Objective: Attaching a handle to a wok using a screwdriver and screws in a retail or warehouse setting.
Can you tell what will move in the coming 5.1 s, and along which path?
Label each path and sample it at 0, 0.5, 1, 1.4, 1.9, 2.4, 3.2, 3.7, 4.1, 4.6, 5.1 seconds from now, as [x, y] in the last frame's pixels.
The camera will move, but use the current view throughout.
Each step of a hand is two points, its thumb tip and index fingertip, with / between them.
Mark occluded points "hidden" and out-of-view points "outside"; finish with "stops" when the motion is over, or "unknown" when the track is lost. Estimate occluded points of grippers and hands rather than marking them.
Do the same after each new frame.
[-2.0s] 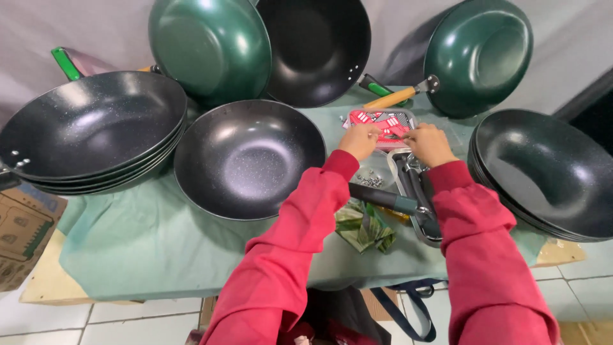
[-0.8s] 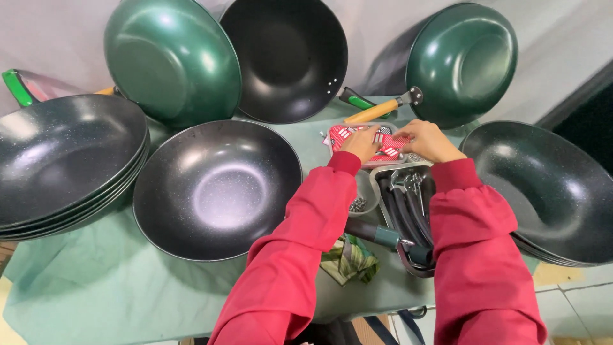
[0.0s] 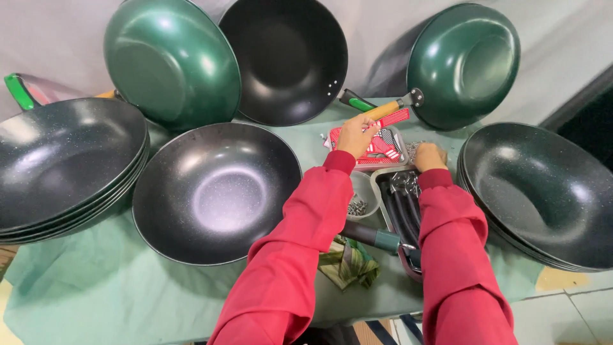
red and white striped tag: [393, 118] [384, 131] [369, 162] [371, 166] [370, 170] [367, 175] [314, 326] [286, 342] outside outside outside
thin metal ball chain: hidden hidden hidden hidden hidden hidden [353, 305] outside [337, 330] outside outside
left hand: [377, 128]/[373, 127] [374, 131]/[372, 128] [358, 154]/[358, 151] [361, 158]/[360, 154] [359, 162]/[358, 157] [356, 169]/[355, 163] [311, 317]/[304, 311] outside/[314, 322] outside/[302, 339] outside outside
right hand: [422, 156]/[419, 156] [428, 137]/[427, 137] [428, 130]/[426, 130] [433, 146]/[436, 147] [430, 156]/[441, 155] [415, 126]/[423, 131] [380, 285]/[385, 287] [328, 331]/[335, 329] [353, 303]/[357, 309] outside outside

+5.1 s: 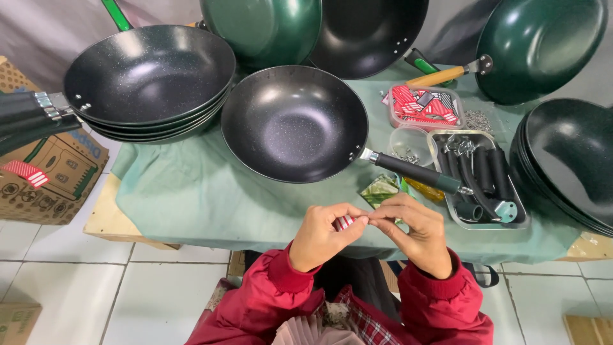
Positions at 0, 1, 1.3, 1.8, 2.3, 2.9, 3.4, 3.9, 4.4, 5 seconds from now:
red and white striped tag: [344, 222] [428, 128] [428, 116] [400, 144] [348, 199] [331, 191] [347, 187] [345, 197] [349, 197] [352, 196]
thin metal ball chain: [369, 218] hidden hidden hidden [358, 176] hidden hidden hidden hidden hidden
left hand: [362, 220]/[367, 220] [456, 91]/[454, 94] [459, 82]/[454, 87] [420, 113]/[425, 115] [350, 160]/[367, 164] [312, 180]/[323, 166] [347, 200]/[341, 168] [351, 195]/[348, 181] [352, 198]/[353, 179] [354, 200]/[355, 181]
right hand: [371, 219]/[367, 217] [481, 100]/[483, 97] [477, 96]/[477, 93] [421, 126]/[419, 113] [364, 177]/[364, 178] [362, 185]/[362, 185] [360, 188]/[359, 194] [355, 193]/[357, 194] [363, 184]/[365, 183] [363, 186]/[364, 183]

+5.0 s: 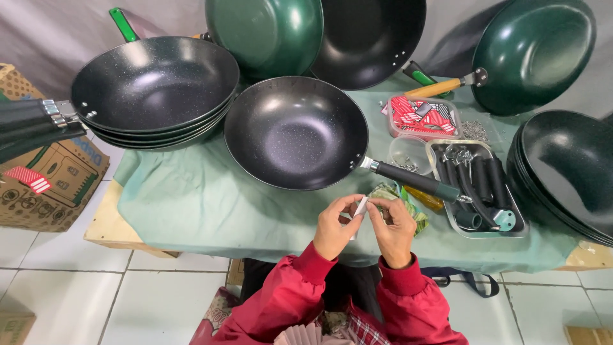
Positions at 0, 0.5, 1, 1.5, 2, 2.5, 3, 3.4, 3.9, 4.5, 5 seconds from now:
red and white striped tag: [358, 212] [365, 219] [376, 222] [389, 235] [392, 226] [413, 226] hidden hidden hidden hidden hidden
thin metal ball chain: hidden [376, 202] [385, 203] [397, 209] [424, 211] [442, 209] [440, 207] [445, 212] [447, 208] [448, 202] [451, 200]
left hand: [360, 216]/[361, 197] [364, 205]/[372, 198] [382, 203]/[382, 201] [397, 214]/[389, 213] [402, 203]/[399, 201] [420, 203]/[417, 202] [422, 207]/[417, 206] [421, 210]/[417, 209] [426, 224]/[421, 223] [429, 223]/[425, 219] [433, 218]/[428, 215]
right hand: [370, 203]/[371, 200] [378, 204]/[378, 201] [387, 207]/[389, 203] [399, 212]/[402, 209] [440, 220]/[442, 211] [463, 220]/[465, 209] [461, 217]/[465, 205] [468, 215]/[473, 208] [463, 209]/[501, 199] [461, 200]/[489, 191] [463, 197]/[475, 189]

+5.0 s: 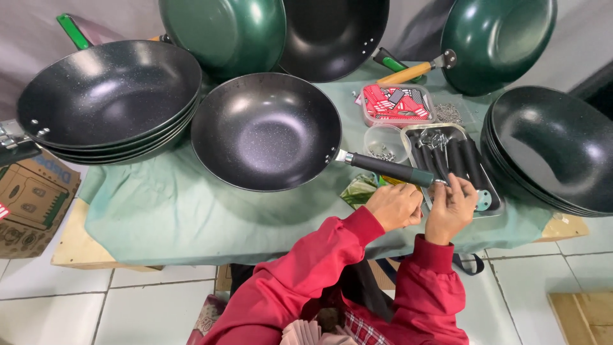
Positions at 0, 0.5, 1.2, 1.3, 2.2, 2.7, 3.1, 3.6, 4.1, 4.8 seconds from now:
left hand: [415, 206]/[410, 204] [420, 191]/[415, 190] [428, 181]/[422, 178] [430, 181]/[424, 177] [429, 177]/[428, 176] [422, 181]/[421, 179] [430, 176]/[425, 176] [439, 179]/[432, 176] [430, 175]/[440, 165] [425, 176]/[437, 159]
right hand: [442, 183]/[453, 173] [439, 181]/[430, 191] [436, 182]/[438, 178] [436, 183]/[439, 177] [434, 183]/[433, 183] [444, 180]/[445, 179] [436, 180]/[438, 179] [436, 180]/[438, 179] [439, 178]/[444, 176] [433, 174]/[435, 175]

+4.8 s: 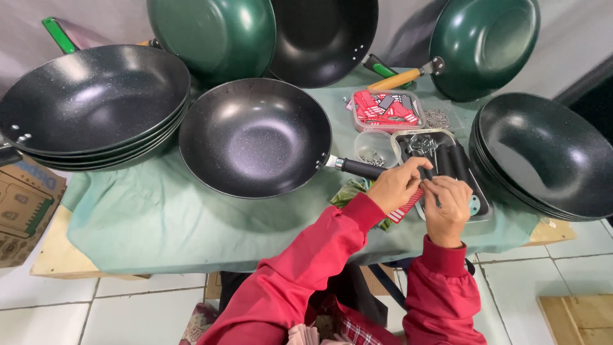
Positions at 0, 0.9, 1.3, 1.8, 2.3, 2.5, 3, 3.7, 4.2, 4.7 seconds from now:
left hand: [417, 181]/[428, 165] [417, 180]/[427, 164] [417, 183]/[429, 165] [418, 180]/[420, 153] [417, 181]/[421, 151] [416, 182]/[421, 151] [417, 183]/[424, 152] [419, 182]/[427, 157] [423, 179]/[426, 154] [411, 170]/[412, 155]
right hand: [424, 179]/[427, 181] [422, 181]/[423, 181] [427, 183]/[426, 183] [424, 182]/[427, 181] [424, 182]/[426, 181] [427, 182]/[430, 180] [425, 180]/[428, 179] [428, 176]/[428, 181] [431, 178]/[429, 178] [447, 181]/[443, 178]

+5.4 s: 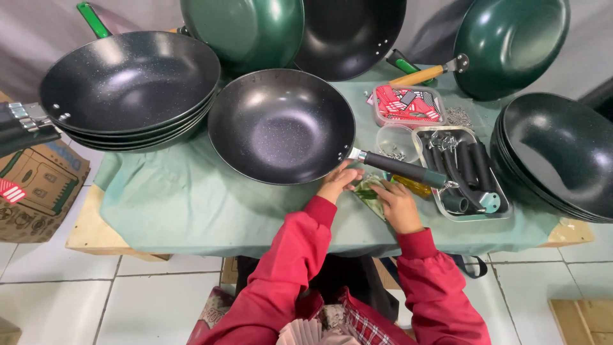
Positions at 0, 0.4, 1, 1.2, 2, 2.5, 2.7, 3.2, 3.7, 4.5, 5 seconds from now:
green patterned cloth: [373, 194] [425, 169] [396, 156] [406, 155] [393, 151] [416, 158] [367, 144] [424, 164] [425, 170] [438, 175] [388, 157]
left hand: [355, 174]/[353, 160] [354, 176]/[360, 159] [355, 181]/[363, 162] [357, 184]/[365, 161] [356, 185]/[366, 162] [356, 186]/[368, 160] [355, 184]/[361, 166] [356, 187]/[367, 162] [355, 187]/[366, 160] [356, 187]/[367, 161] [356, 186]/[362, 164]
right hand: [379, 192]/[370, 185] [428, 177]/[427, 164] [392, 169]/[395, 158] [397, 163]/[402, 154] [388, 162]/[389, 155] [422, 166]/[419, 161] [361, 162]/[364, 151] [418, 183]/[420, 172] [416, 179]/[419, 167] [436, 194]/[435, 178] [390, 176]/[381, 172]

